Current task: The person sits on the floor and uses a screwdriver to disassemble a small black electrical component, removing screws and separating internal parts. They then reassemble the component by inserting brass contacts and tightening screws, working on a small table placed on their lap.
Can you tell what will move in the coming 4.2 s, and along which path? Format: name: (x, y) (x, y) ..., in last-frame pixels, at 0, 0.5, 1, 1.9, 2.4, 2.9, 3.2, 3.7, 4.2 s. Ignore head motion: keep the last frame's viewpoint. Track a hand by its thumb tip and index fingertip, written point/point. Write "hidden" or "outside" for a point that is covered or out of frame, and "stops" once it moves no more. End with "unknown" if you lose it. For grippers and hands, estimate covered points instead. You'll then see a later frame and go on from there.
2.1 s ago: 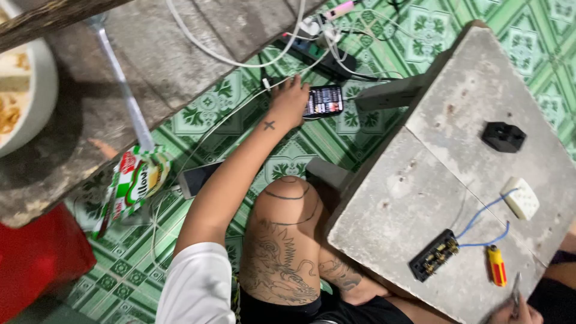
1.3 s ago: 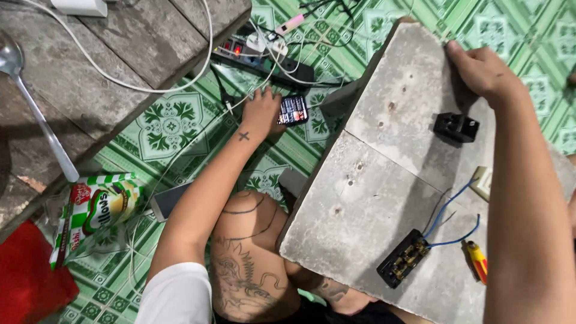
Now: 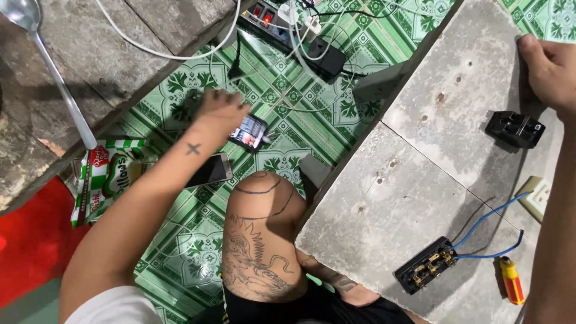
black smartphone with lit screen: (241, 129) (270, 114) (269, 111) (271, 115) stops
small gray table: (455, 176) (462, 185) stops
metal screwdriver shaft: hidden (523, 294) (523, 294) (523, 294) (523, 294) (523, 294) (523, 294) (522, 288) (518, 283)
left hand: (212, 143)/(249, 106) (242, 110)/(281, 98) (261, 126)/(254, 92) (254, 123)/(256, 100) (256, 115)/(255, 97) (258, 114)/(257, 97) (253, 112)/(253, 96) (311, 184)/(303, 174) (447, 303)/(479, 278)

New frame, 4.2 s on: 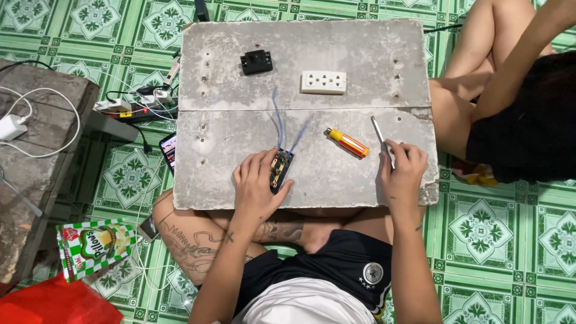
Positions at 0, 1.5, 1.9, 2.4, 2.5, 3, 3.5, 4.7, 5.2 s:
black switch base with brass contacts: (278, 170) (280, 180) (281, 180) (282, 183) (282, 183) (284, 183) (281, 180) (286, 175) (276, 182)
metal screwdriver shaft: (383, 142) (316, 168) (322, 154) (335, 177) (323, 177) (313, 177) (302, 183) (286, 172) (307, 178)
left hand: (290, 181)/(275, 148) (284, 194)/(284, 183) (282, 192)/(283, 183) (283, 193)/(283, 184) (283, 193)/(283, 184) (283, 194)/(283, 183) (288, 193)/(284, 188) (290, 186)/(289, 185) (270, 199)/(271, 195)
right hand: (383, 154)/(386, 143) (300, 175)/(304, 165) (306, 174)/(324, 158) (310, 177)/(305, 183) (301, 178)/(299, 191) (294, 178)/(291, 186) (280, 183)/(278, 181) (282, 176)/(282, 181) (283, 180)/(293, 178)

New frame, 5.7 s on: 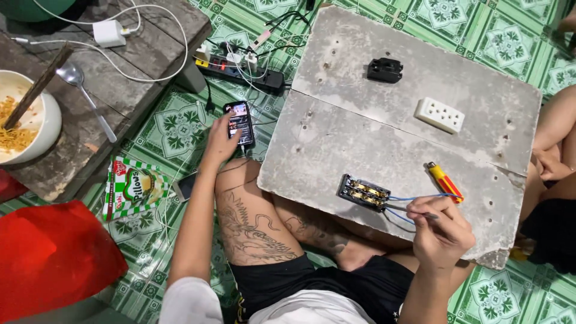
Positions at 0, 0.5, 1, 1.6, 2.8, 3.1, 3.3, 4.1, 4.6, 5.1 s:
black smartphone with lit screen: (239, 123) (241, 121) (237, 120) (236, 117) (249, 130) stops
black switch base with brass contacts: (364, 193) (364, 193) (364, 193) (364, 193) (370, 197) (367, 204) (367, 201) (362, 198) stops
metal screwdriver shaft: (412, 212) (411, 209) (419, 211) (427, 212) (423, 209) (420, 214) (421, 209) (422, 213) (448, 215) (442, 211)
left hand: (240, 129)/(235, 112) (251, 121)/(241, 106) (250, 131)/(228, 100) (244, 132)/(227, 98) (376, 216)/(389, 202) (392, 219)/(395, 208) (392, 212)/(396, 209) (389, 211)/(394, 202) (384, 210)/(388, 207) (390, 211)/(392, 210)
right hand: (413, 208)/(412, 210) (413, 202)/(410, 207) (422, 204)/(415, 208) (430, 213)/(424, 210) (413, 204)/(417, 207) (411, 211)/(408, 207) (419, 212)/(419, 194) (409, 212)/(413, 206) (438, 219)/(452, 197) (433, 212)/(441, 198)

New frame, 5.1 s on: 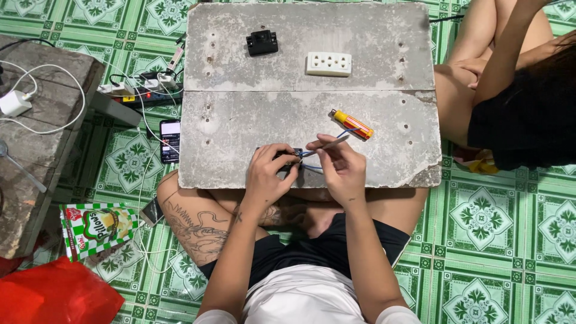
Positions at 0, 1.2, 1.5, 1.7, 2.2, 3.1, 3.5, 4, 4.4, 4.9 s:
metal screwdriver shaft: (326, 147) (304, 146) (295, 151) (291, 154) (300, 147) (300, 143) (297, 147) (304, 144) (300, 145) (305, 148)
left hand: (297, 165)/(296, 163) (280, 140)/(278, 128) (303, 168)/(294, 150) (301, 169)/(293, 155) (296, 160)/(295, 155) (302, 160)/(300, 156) stops
right hand: (320, 151)/(318, 136) (291, 145)/(296, 147) (289, 150)/(290, 156) (286, 150)/(280, 153) (293, 152)/(291, 143) (290, 147)/(292, 142) (296, 147)/(284, 134) (292, 147)/(292, 146) (293, 146)/(288, 146) (288, 150)/(294, 149)

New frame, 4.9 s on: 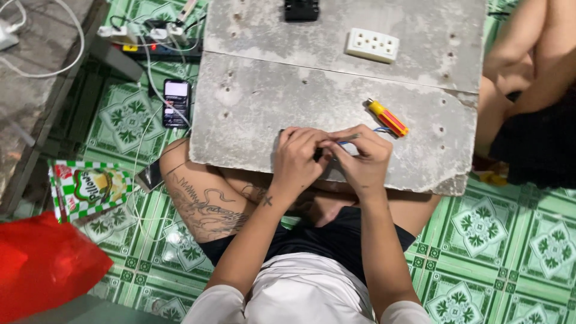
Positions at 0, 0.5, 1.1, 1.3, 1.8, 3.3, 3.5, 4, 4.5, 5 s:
black switch base with brass contacts: (306, 147) (306, 147) (306, 147) (308, 146) (309, 147) (308, 143) (310, 142) (318, 143) (317, 142) (311, 144)
metal screwdriver shaft: (342, 140) (339, 137) (337, 132) (333, 140) (336, 139) (389, 135) (380, 141) (384, 143) (355, 157) (354, 156)
pair of blue wires: (373, 133) (373, 133) (373, 133) (373, 133) (373, 133) (373, 133) (373, 133) (373, 133) (378, 147) (359, 152)
left hand: (328, 152)/(328, 140) (328, 149)/(324, 143) (327, 149)/(327, 141) (330, 150)/(325, 141) (326, 149)/(324, 145) (335, 141)/(331, 141) (337, 141)/(330, 136) (340, 137)/(337, 136) (316, 87)/(313, 70) (309, 134)/(309, 132)
right hand: (323, 139)/(330, 140) (325, 139)/(317, 122) (321, 133)/(319, 134) (321, 139)/(315, 139) (322, 140)/(326, 140) (368, 143)/(377, 123) (363, 147)/(367, 131) (368, 149)/(369, 137) (348, 164)/(357, 155) (359, 162)/(357, 155)

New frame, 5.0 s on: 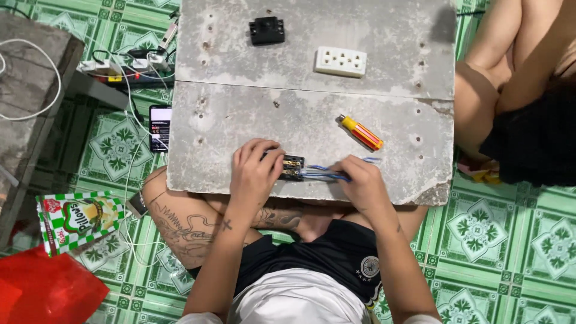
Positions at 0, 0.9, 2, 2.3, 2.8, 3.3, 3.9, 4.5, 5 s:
black switch base with brass contacts: (282, 167) (274, 167) (272, 169) (278, 171) (279, 174) (274, 176) stops
metal screwdriver shaft: (331, 174) (316, 179) (383, 107) (355, 157) (305, 170) (289, 162) (288, 162) (282, 167) (281, 165)
pair of blue wires: (331, 171) (313, 179) (361, 110) stops
left hand: (281, 157)/(282, 155) (280, 157)/(279, 155) (278, 175)/(280, 165) (286, 184)/(292, 167) (285, 189)/(287, 155) (279, 189)/(279, 147) (279, 188)/(282, 154) (279, 187)/(281, 153) (277, 191)/(281, 149)
right hand: (337, 179)/(333, 173) (317, 181)/(314, 178) (384, 115)/(387, 109) (339, 162)/(340, 159) (291, 170)/(298, 169) (270, 162)/(279, 161) (269, 162)/(279, 160) (265, 166)/(276, 164) (262, 165)/(264, 168)

